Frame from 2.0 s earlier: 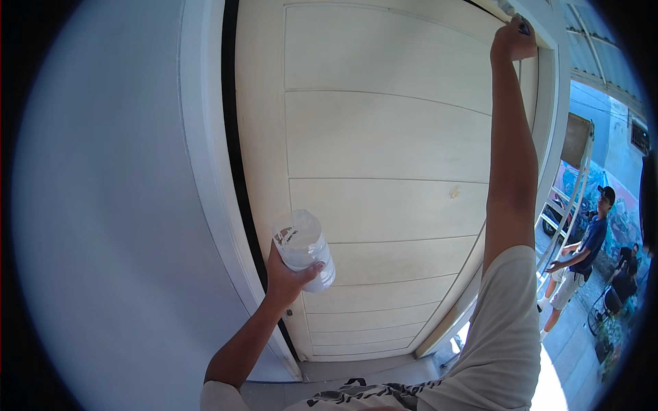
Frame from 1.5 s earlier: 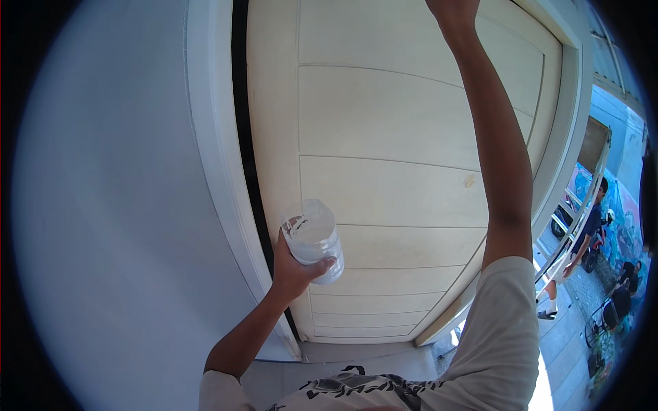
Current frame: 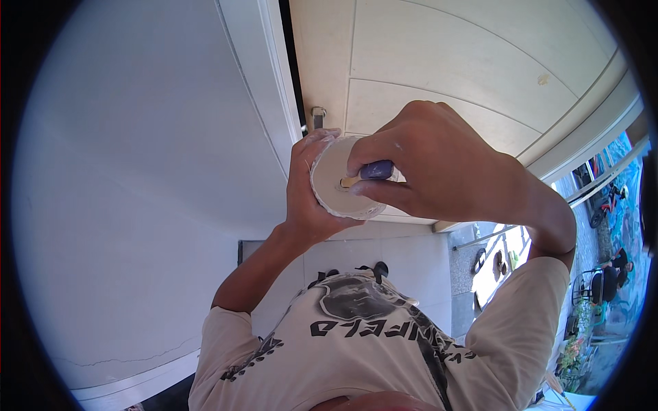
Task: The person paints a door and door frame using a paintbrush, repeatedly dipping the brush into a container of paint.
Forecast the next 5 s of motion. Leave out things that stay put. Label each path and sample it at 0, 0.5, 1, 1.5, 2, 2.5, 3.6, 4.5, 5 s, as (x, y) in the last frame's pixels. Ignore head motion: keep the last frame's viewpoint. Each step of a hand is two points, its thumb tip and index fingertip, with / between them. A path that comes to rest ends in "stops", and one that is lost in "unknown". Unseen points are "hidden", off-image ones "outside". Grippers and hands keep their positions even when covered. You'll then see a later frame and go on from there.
clear plastic paint container: (339, 179) (350, 162) (355, 166) (360, 167) (397, 167) (481, 168) (505, 147) (471, 125) (463, 124)
paintbrush with purple-tipped handle: (362, 176) (387, 146) (387, 168) (397, 174) (450, 171) (533, 162) hidden hidden hidden
left hand: (372, 210)/(328, 138) (369, 199)/(329, 131) (378, 203)/(345, 141) (384, 207)/(353, 143) (411, 206)/(391, 139) (489, 203)/(476, 143) (515, 172)/(499, 128) (485, 148)/(461, 104) (480, 148)/(457, 105)
right hand: (370, 182)/(367, 168) (386, 159)/(389, 142) (383, 178)/(386, 161) (398, 186)/(402, 171) (450, 179)/(451, 166) (555, 153)/(548, 152) unknown

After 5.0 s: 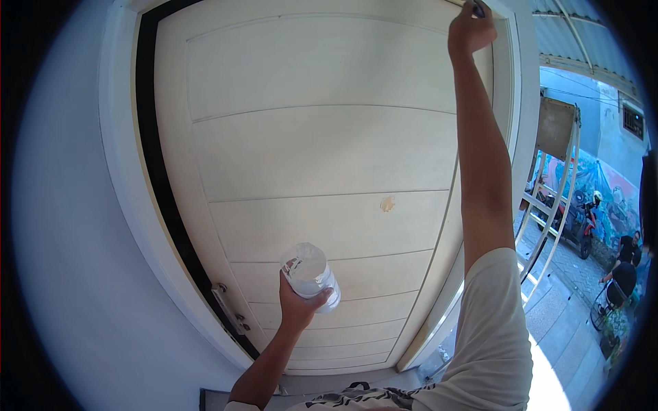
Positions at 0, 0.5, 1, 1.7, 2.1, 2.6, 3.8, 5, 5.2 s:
clear plastic paint container: (311, 275) (309, 272) (297, 273) (296, 271) (286, 273) (298, 272) (305, 271) (300, 268) (297, 269)
left hand: (332, 290)/(304, 262) (327, 288)/(299, 258) (318, 287)/(289, 259) (314, 286)/(286, 259) (308, 287)/(278, 261) (317, 286)/(289, 258) (323, 286)/(298, 257) (318, 282)/(293, 255) (316, 283)/(291, 256)

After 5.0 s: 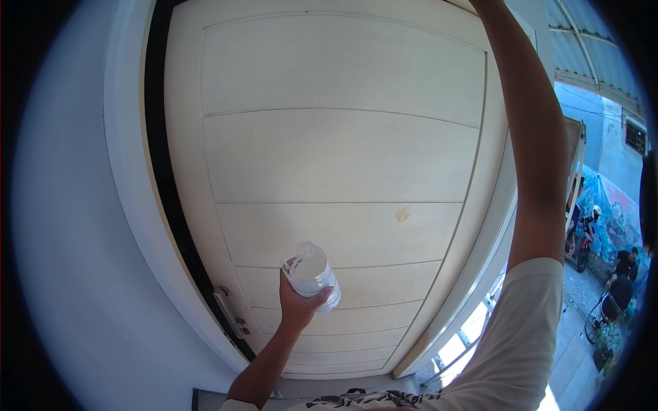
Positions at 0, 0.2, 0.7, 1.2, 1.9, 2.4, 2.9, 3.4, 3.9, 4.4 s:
clear plastic paint container: (311, 274) (307, 275) (299, 277) (307, 276) (310, 276) (312, 278) (312, 280) (312, 279) (318, 285) (302, 281)
paintbrush with purple-tipped handle: hidden hidden hidden hidden hidden (512, 39) (483, 67) (440, 109) (382, 165) (346, 193)
left hand: (328, 289)/(303, 261) (327, 290)/(301, 261) (318, 292)/(290, 264) (325, 290)/(298, 263) (325, 290)/(303, 263) (327, 291)/(305, 266) (327, 292)/(305, 269) (329, 292)/(305, 268) (336, 302)/(302, 273) (328, 310)/(282, 253)
right hand: outside outside outside outside outside (512, 34)/(513, 36) (437, 17)/(439, 16) (431, 10)/(438, 9) (391, 153)/(388, 150) (355, 186)/(351, 183)

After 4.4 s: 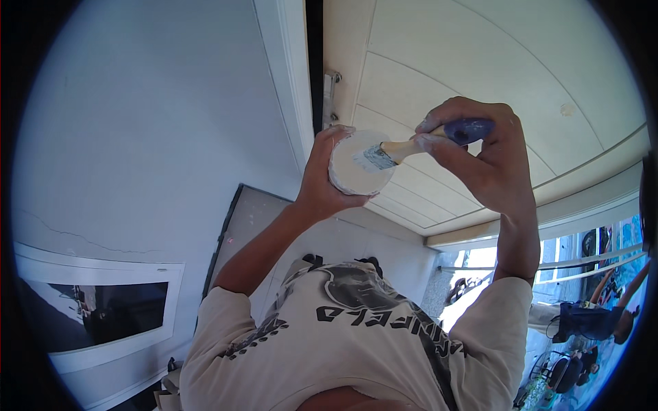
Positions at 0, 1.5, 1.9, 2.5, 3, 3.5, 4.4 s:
clear plastic paint container: (361, 163) (370, 239) (372, 244) (298, 211) (269, 195) (281, 193) (267, 189)
paintbrush with purple-tipped handle: (413, 146) (399, 251) (403, 263) (338, 221) (265, 209) (272, 208) (263, 207)
left hand: (373, 194)/(352, 132) (377, 261)/(358, 219) (376, 265)/(361, 224) (307, 236)/(288, 189) (275, 216)/(259, 174) (284, 220)/(276, 173) (274, 215)/(259, 172)
right hand: (426, 144)/(426, 134) (403, 254)/(404, 247) (412, 262)/(413, 254) (359, 222)/(359, 218) (267, 211)/(272, 205) (271, 210)/(278, 202) (263, 208)/(269, 202)

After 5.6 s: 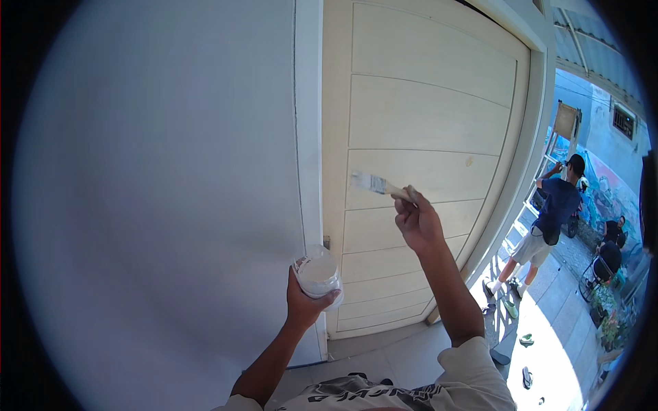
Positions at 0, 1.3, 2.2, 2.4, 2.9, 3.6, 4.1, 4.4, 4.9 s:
clear plastic paint container: (319, 276) (293, 295) (298, 289) stops
paintbrush with purple-tipped handle: (392, 190) hidden outside outside outside outside outside outside hidden
left hand: (338, 293)/(311, 264) (318, 307)/(283, 282) (322, 302)/(285, 278) (326, 301)/(289, 277) (324, 301)/(290, 275) (323, 303)/(289, 277) stops
right hand: (412, 188)/(406, 188) outside outside outside outside outside outside outside outside

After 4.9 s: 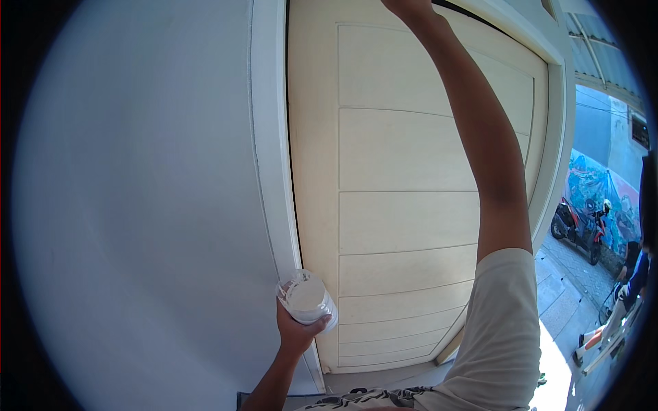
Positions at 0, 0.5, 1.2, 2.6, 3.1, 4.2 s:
paintbrush with purple-tipped handle: hidden hidden (492, 7) hidden hidden (412, 9)

